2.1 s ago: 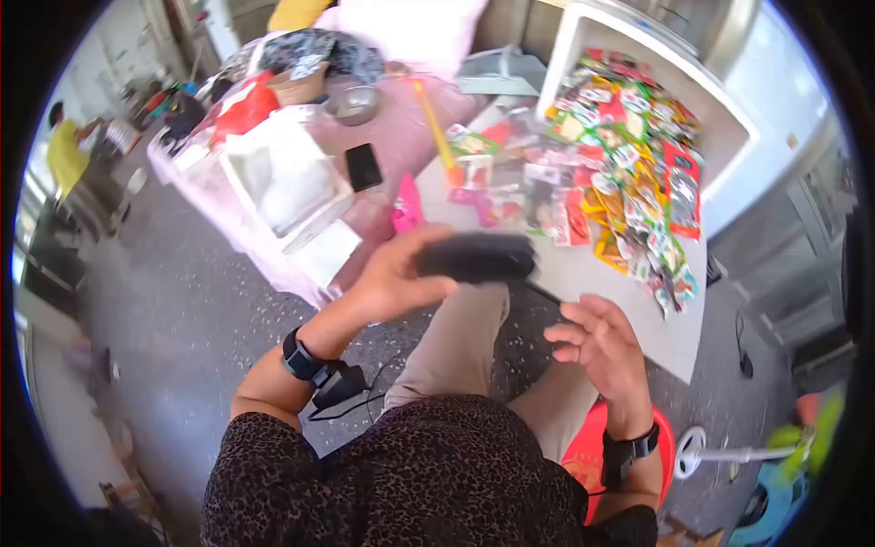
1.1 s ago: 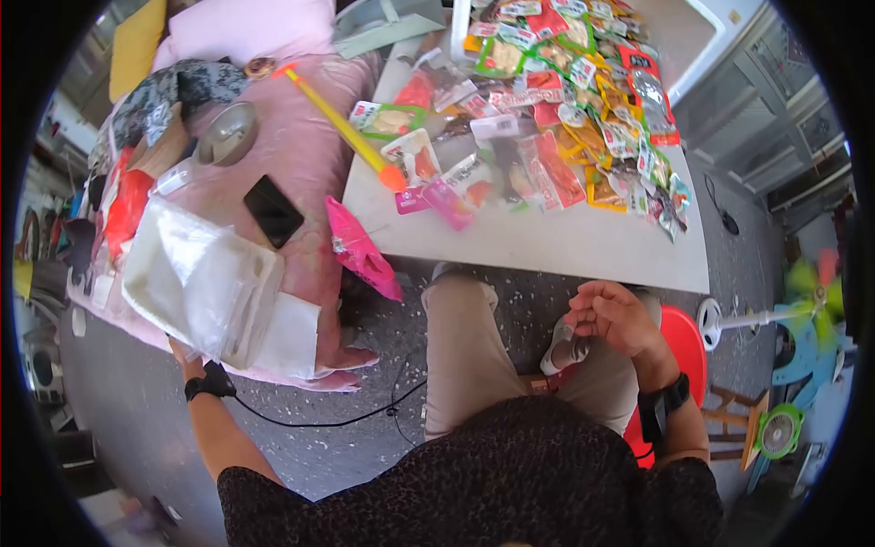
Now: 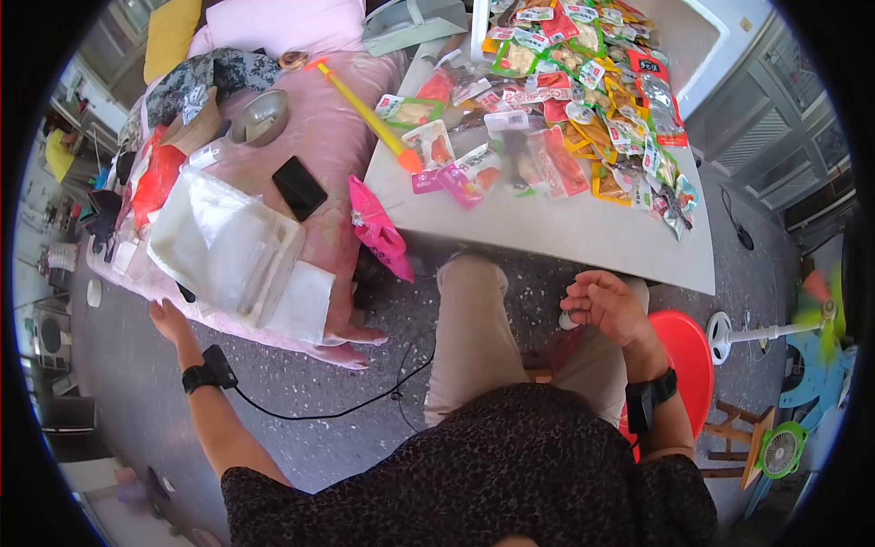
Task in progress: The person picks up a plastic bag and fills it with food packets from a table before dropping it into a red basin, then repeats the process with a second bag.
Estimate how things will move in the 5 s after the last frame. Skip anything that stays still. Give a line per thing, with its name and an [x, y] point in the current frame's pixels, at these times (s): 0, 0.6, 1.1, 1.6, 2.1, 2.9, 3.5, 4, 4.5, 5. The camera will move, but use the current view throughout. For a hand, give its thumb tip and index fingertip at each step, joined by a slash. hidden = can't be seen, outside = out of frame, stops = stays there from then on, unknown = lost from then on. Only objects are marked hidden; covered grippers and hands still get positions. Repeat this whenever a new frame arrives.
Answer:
clear zip plastic bag: hidden hidden hidden hidden [242, 238] [238, 239] [259, 231] [521, 277] [574, 304] [520, 251]
left hand: [164, 299]/[153, 301] [217, 246]/[215, 247] [229, 249]/[226, 250] [229, 243]/[225, 245] [236, 241]/[231, 241] [196, 234]/[196, 238] [204, 186]/[212, 179] [551, 222]/[555, 215] [568, 240]/[573, 256] [573, 281]/[560, 262]
right hand: [592, 287]/[580, 279] [608, 285]/[596, 278] [598, 283]/[583, 277] [605, 285]/[594, 278] [607, 282]/[596, 276] [609, 280]/[598, 275] [624, 291]/[612, 282] [595, 347]/[594, 305] [580, 366]/[588, 345] [564, 262]/[560, 255]

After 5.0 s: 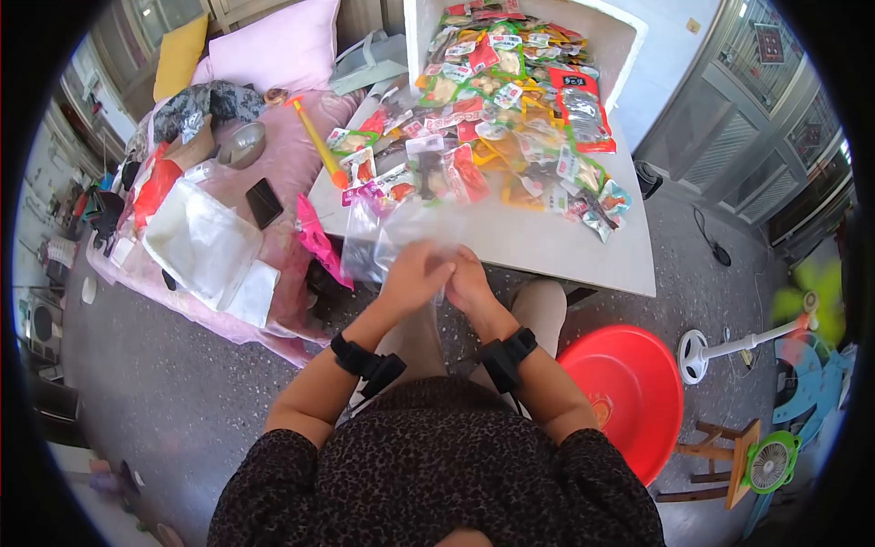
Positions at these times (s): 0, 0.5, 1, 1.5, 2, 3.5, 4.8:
clear zip plastic bag: [396, 239] [404, 223] [424, 205] [433, 204] [438, 214] [450, 213] [461, 226]
red and white food packet: [465, 174] [465, 174] [465, 174] [494, 200] [512, 234] [445, 205] [453, 216]
left hand: [443, 264]/[432, 248] [425, 252]/[422, 238] [428, 228]/[426, 217] [445, 230]/[444, 216] [463, 231]/[462, 226] [484, 236]/[482, 232] [470, 128]/[469, 122]
right hand: [443, 251]/[439, 245] [442, 235]/[439, 236] [478, 195]/[481, 195] [518, 199]/[511, 190] [541, 231]/[536, 227] [488, 223]/[482, 220] [534, 222]/[534, 219]

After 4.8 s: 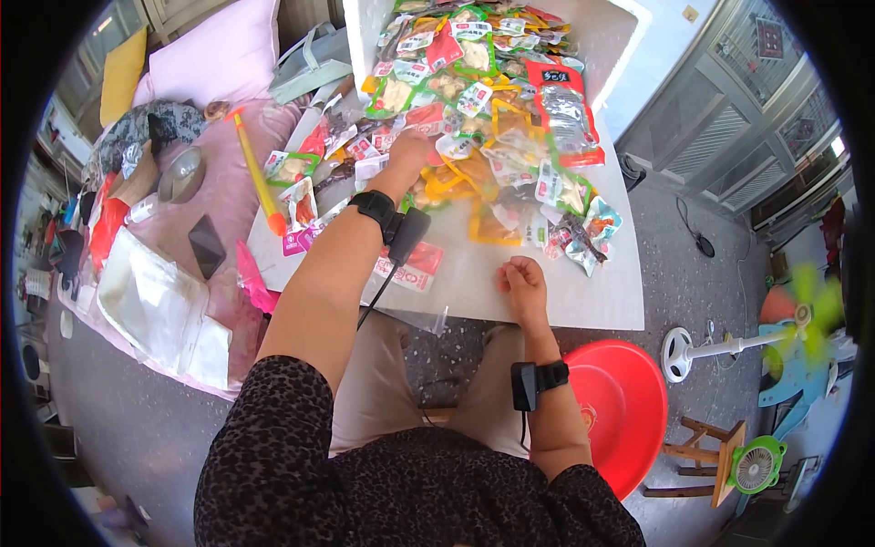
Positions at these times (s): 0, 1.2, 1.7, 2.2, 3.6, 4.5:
clear zip plastic bag: [421, 273] [403, 280] [403, 279] [408, 278] [397, 283] [422, 268]
red and white food packet: [410, 263] [395, 272] [400, 273] [410, 273] [397, 267] [426, 251]
red and white food packet: [406, 133] [491, 277] [499, 313] [501, 323] [384, 298] [402, 279]
left hand: [428, 145]/[426, 138] [444, 337]/[437, 315] [434, 316]/[428, 317] [439, 309]/[435, 310] [454, 317]/[451, 315] [420, 134]/[420, 128]
right hand: [508, 266]/[508, 261] [514, 284]/[507, 271] [525, 322]/[517, 308] [525, 327]/[519, 315] [440, 291]/[430, 283] [482, 277]/[479, 272]

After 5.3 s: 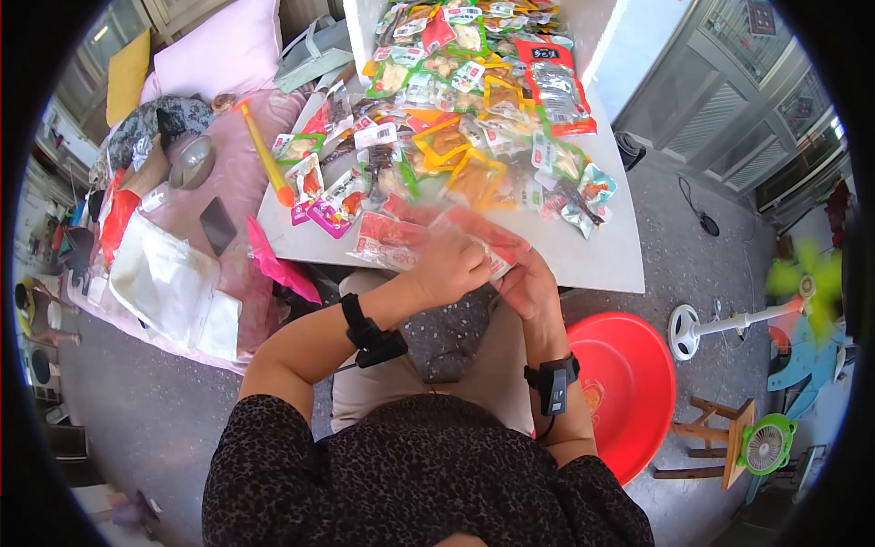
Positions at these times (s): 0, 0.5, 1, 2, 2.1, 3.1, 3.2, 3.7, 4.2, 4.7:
clear zip plastic bag: [407, 232] [411, 238] [416, 243] [400, 243] [400, 244] [409, 268] [407, 280] [453, 359] [617, 394] [581, 392]
red and white food packet: [410, 212] [417, 216] [417, 215] [402, 215] [403, 215] [423, 263] [425, 269] [444, 349] [563, 358] [578, 393]
red and white food packet: [390, 241] [389, 242] [391, 243] [378, 246] [380, 246] [386, 285] [386, 290] [401, 343] hidden hidden
red and white food packet: [481, 239] [528, 250] [516, 262] [423, 232] [419, 232] hidden hidden hidden hidden hidden
left hand: [477, 276]/[481, 267] [464, 270]/[456, 250] [462, 262]/[454, 258] [456, 267]/[451, 265] [458, 267]/[452, 263] [399, 257]/[407, 250] [385, 243]/[394, 232] [405, 306]/[415, 301] [440, 317]/[450, 316] [388, 314]/[392, 314]
right hand: [518, 244]/[501, 228] [546, 265]/[545, 247] [531, 274]/[530, 256] [463, 247]/[451, 247] [455, 240]/[438, 230] [496, 250]/[506, 227] [490, 247]/[503, 213] [492, 340]/[492, 328] [598, 374]/[595, 368] [596, 389]/[598, 391]

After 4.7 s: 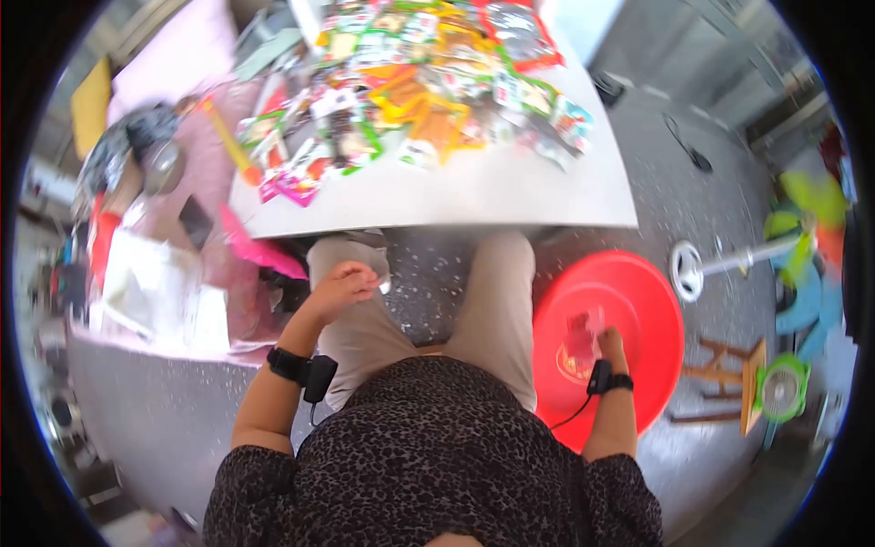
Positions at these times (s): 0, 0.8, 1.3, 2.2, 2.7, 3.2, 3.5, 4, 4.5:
clear zip plastic bag: [582, 338] [546, 329] stops
clear zip plastic bag: hidden hidden hidden [154, 283] [154, 287] [171, 239] [321, 275] [337, 286] [336, 282]
left hand: [364, 274]/[369, 274] [272, 261]/[274, 258] [158, 300]/[142, 302] [165, 298]/[159, 299] [148, 303]/[150, 305] [206, 243]/[208, 246] [359, 260]/[355, 264] [375, 269]/[381, 269] [382, 281]/[385, 283]
right hand: [600, 334]/[603, 335] [560, 279]/[557, 284] [509, 259]/[511, 251] [508, 256]/[508, 248] [509, 255]/[508, 249] [503, 251]/[503, 244] [391, 279]/[389, 267] [388, 268]/[379, 268] [390, 265]/[379, 270]

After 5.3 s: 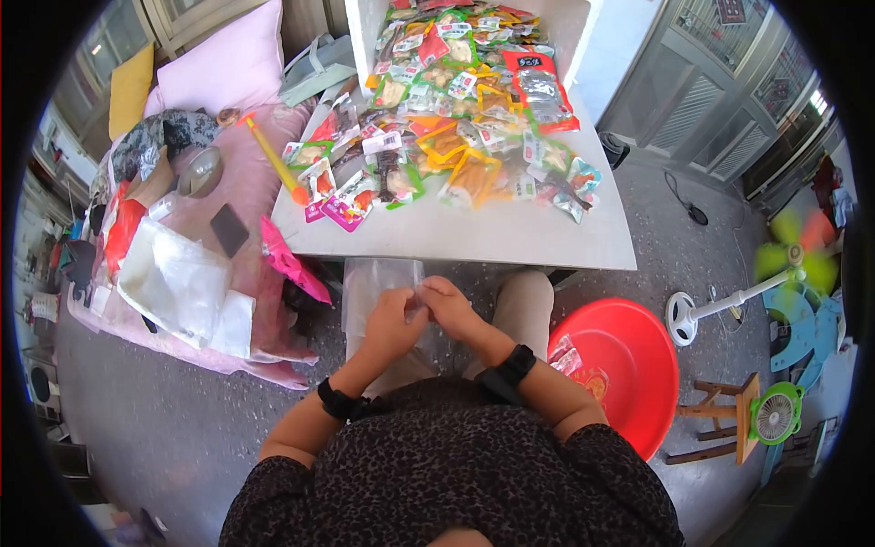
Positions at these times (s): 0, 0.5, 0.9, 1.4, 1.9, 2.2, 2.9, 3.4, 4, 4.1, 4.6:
clear zip plastic bag: [383, 301] [360, 248] [394, 212] [406, 209] [400, 218] [409, 220] [412, 229] [419, 221] [422, 213] stops
yellow food packet: [472, 179] [472, 179] [472, 179] [472, 179] [486, 206] [490, 250] [475, 241] [450, 226] [426, 208] stops
left hand: [422, 311]/[413, 301] [366, 273]/[367, 258] [415, 234]/[410, 234] [425, 232]/[424, 228] [430, 232]/[427, 230] [444, 229]/[442, 227] [466, 232]/[463, 231] [467, 232]/[465, 230] [458, 231]/[455, 231] stops
right hand: [420, 288]/[414, 293] [408, 254]/[399, 258] [439, 214]/[438, 214] [473, 180]/[477, 173] [503, 197]/[501, 198] [497, 229]/[496, 231] [487, 218]/[486, 226] [487, 235]/[482, 229] [530, 197]/[535, 191] [530, 193]/[537, 186] [513, 191]/[515, 191]

